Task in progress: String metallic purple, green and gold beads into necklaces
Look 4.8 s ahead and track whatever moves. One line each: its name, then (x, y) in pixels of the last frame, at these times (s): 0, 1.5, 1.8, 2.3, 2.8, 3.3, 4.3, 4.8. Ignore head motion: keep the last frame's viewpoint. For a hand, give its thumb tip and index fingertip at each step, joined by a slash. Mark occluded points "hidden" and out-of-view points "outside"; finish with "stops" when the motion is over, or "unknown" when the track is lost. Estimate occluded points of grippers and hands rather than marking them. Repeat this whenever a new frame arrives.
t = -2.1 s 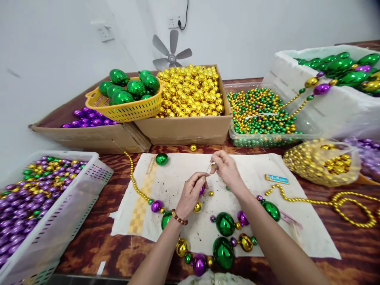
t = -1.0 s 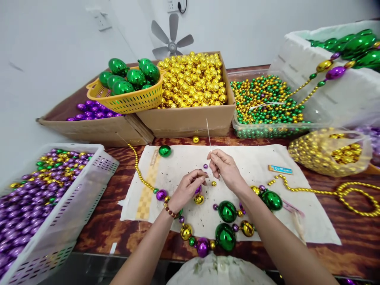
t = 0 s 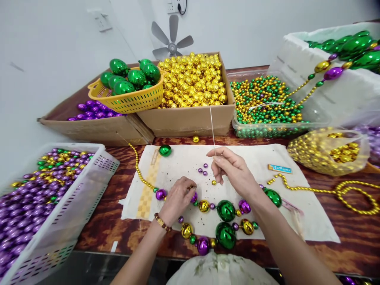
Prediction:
purple, green and gold bead necklace: (222, 224) (204, 214) stops
long beading needle: (213, 131) (201, 169) (199, 169) (192, 172) (194, 181) (191, 180) (179, 163) (181, 164)
large green oval bead: (165, 150) (165, 150) (168, 150) (170, 151) (167, 149) (167, 150) (192, 177) (194, 180)
left hand: (194, 188)/(198, 189) (161, 143)/(156, 149) (173, 148)/(164, 145) (164, 148)/(171, 144) (161, 144)/(168, 140) (162, 146)/(168, 140) (183, 173)/(192, 164) (203, 171)/(206, 169)
right hand: (215, 156)/(209, 156) (207, 189)/(200, 189) (205, 189)/(199, 187) (204, 188)/(199, 188) (204, 195)/(199, 193) (202, 193)/(197, 194) (200, 187)/(197, 192) (202, 190)/(200, 195)

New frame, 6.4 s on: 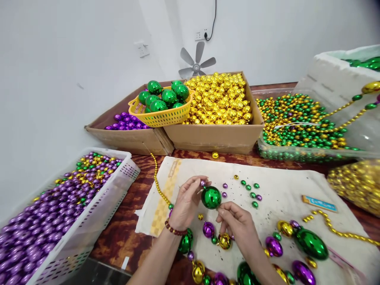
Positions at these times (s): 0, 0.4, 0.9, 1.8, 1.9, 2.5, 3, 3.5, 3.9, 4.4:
long beading needle: (208, 188) (224, 178) (246, 165) (260, 154) (270, 156) (268, 169) (238, 177) (233, 183) (234, 183) (238, 182)
large green oval bead: (211, 197) (212, 196) (215, 201) (215, 202) (215, 201) (207, 206) stops
small purple bead: (203, 183) hidden hidden hidden hidden hidden (214, 194) stops
medium gold bead: (215, 155) (215, 155) (215, 155) (215, 155) (215, 155) (215, 155) (215, 155) (215, 153) (240, 155) (229, 157)
left hand: (200, 180)/(206, 178) (213, 175)/(218, 178) (227, 186)/(229, 196) (227, 188)/(231, 192) (223, 186)/(226, 189) (205, 191)/(208, 194) (211, 162)/(211, 163) (219, 151)/(214, 152) (223, 158)/(222, 154) (263, 163)/(267, 159)
right hand: (219, 208)/(219, 215) (225, 198)/(221, 200) (239, 170)/(236, 172) (251, 171)/(246, 176) (262, 171)/(258, 175) (253, 190)/(248, 189) (237, 197)/(233, 201) (235, 202)/(231, 208) (236, 202)/(233, 208) (241, 198)/(235, 205)

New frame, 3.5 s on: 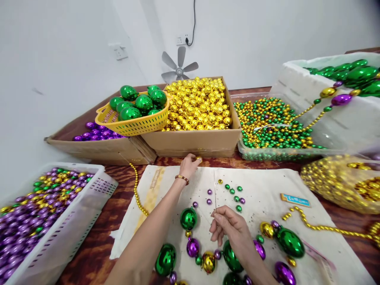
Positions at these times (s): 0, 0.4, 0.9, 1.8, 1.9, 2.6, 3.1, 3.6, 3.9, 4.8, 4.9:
long beading needle: (215, 192) (216, 192) (220, 190) (199, 194) (199, 198) (198, 203) (194, 197) (190, 191) (192, 191) (196, 200) (198, 199)
medium gold bead: (199, 159) (223, 160) (211, 164) (185, 172) (183, 172) (181, 174) (195, 200) (198, 210) (200, 209) (201, 209) (203, 207)
small purple bead: (210, 192) (210, 192) (210, 192) (210, 192) (210, 192) (210, 192) (210, 192) (210, 192) (206, 185) (180, 175) (181, 176)
left hand: (202, 158)/(198, 158) (206, 165)/(206, 160) (245, 167)/(248, 162) (180, 167)/(187, 165) (179, 167)/(184, 166) (177, 171)/(182, 165) (192, 199)/(199, 187) (210, 192)/(216, 192) (208, 187)/(211, 185) (178, 173)/(182, 172) (179, 175)/(183, 173)
right hand: (216, 213)/(214, 219) (217, 213)/(215, 220) (222, 208)/(218, 216) (211, 218)/(206, 221) (210, 220)/(205, 223) (206, 221)/(203, 223) (204, 217)/(200, 223) (206, 223)/(201, 229) (206, 221)/(202, 224) (208, 221)/(204, 222) (210, 219)/(206, 221)

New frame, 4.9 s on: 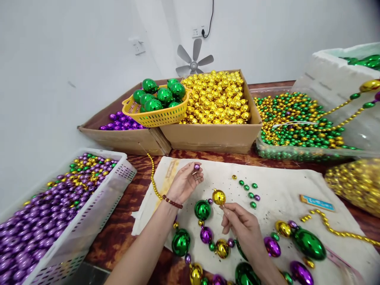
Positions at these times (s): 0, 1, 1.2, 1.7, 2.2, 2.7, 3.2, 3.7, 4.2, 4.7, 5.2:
long beading needle: (214, 190) (215, 179) (217, 180) (219, 178) (209, 186) (206, 177) (205, 153) (223, 154) (230, 150) hidden hidden
large green oval bead: (202, 210) (202, 210) (202, 210) (202, 210) (202, 210) (202, 210) (202, 210) (202, 210) (197, 206) (193, 209) (192, 212)
medium gold bead: (219, 197) (224, 196) (225, 195) (227, 194) (217, 198) (211, 186) (210, 178) (206, 184) (199, 189) (187, 193) (173, 194)
small purple bead: (197, 167) (221, 176) stops
small green bead: (241, 182) (241, 182) (241, 182) (231, 166) (197, 166) (201, 168) (209, 167) (200, 174) (192, 181) (185, 187) (174, 188)
left hand: (196, 165)/(200, 164) (228, 179)/(231, 177) (239, 182)/(246, 179) (236, 167)/(237, 165) (195, 163)/(200, 161) (199, 166)/(203, 165) (209, 162)/(212, 164) (214, 171)/(217, 175) (211, 179)/(212, 184) (185, 182)/(188, 182) (174, 180)/(178, 182)
right hand: (226, 209)/(221, 211) (231, 208)/(224, 212) (231, 207)/(225, 211) (233, 206)/(226, 209) (225, 210)/(218, 209) (222, 200)/(218, 194) (212, 186)/(216, 166) (218, 158)/(219, 162) (220, 160)/(219, 165) (222, 163)/(221, 165) (186, 176)/(180, 171)

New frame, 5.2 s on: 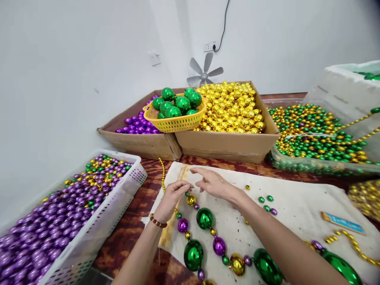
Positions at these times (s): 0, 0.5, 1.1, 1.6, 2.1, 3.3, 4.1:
purple, green and gold bead necklace: (237, 264) (220, 248) (233, 278) (233, 275) (233, 271) (236, 261) (240, 269)
medium gold bead: (191, 199) (183, 211) stops
small green bead: (188, 194) (177, 205) stops
pink thread snips: outside outside outside outside outside hidden (257, 198)
left hand: (190, 185)/(193, 188) (162, 161)/(161, 160) (137, 168)/(140, 167) (162, 198)/(163, 199) (167, 202)/(169, 201) (166, 200)/(167, 199) (160, 202)/(162, 203)
right hand: (201, 182)/(194, 176) (191, 190)/(189, 197) (191, 188)/(187, 195) (164, 191)/(163, 197) (164, 182)/(162, 186) (366, 284)/outside (243, 202)/(246, 200)

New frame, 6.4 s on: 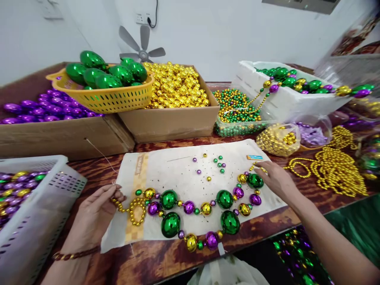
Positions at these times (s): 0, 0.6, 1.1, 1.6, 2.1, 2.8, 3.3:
purple, green and gold bead necklace: (205, 214) (198, 221) (188, 226) (189, 225) (191, 223) (193, 217) (196, 218)
left hand: (112, 190)/(113, 188) (115, 191)/(121, 191) (122, 192)/(125, 198) (118, 195)/(120, 191) (125, 191)/(125, 195) (124, 198)/(123, 198) (123, 198)/(129, 197)

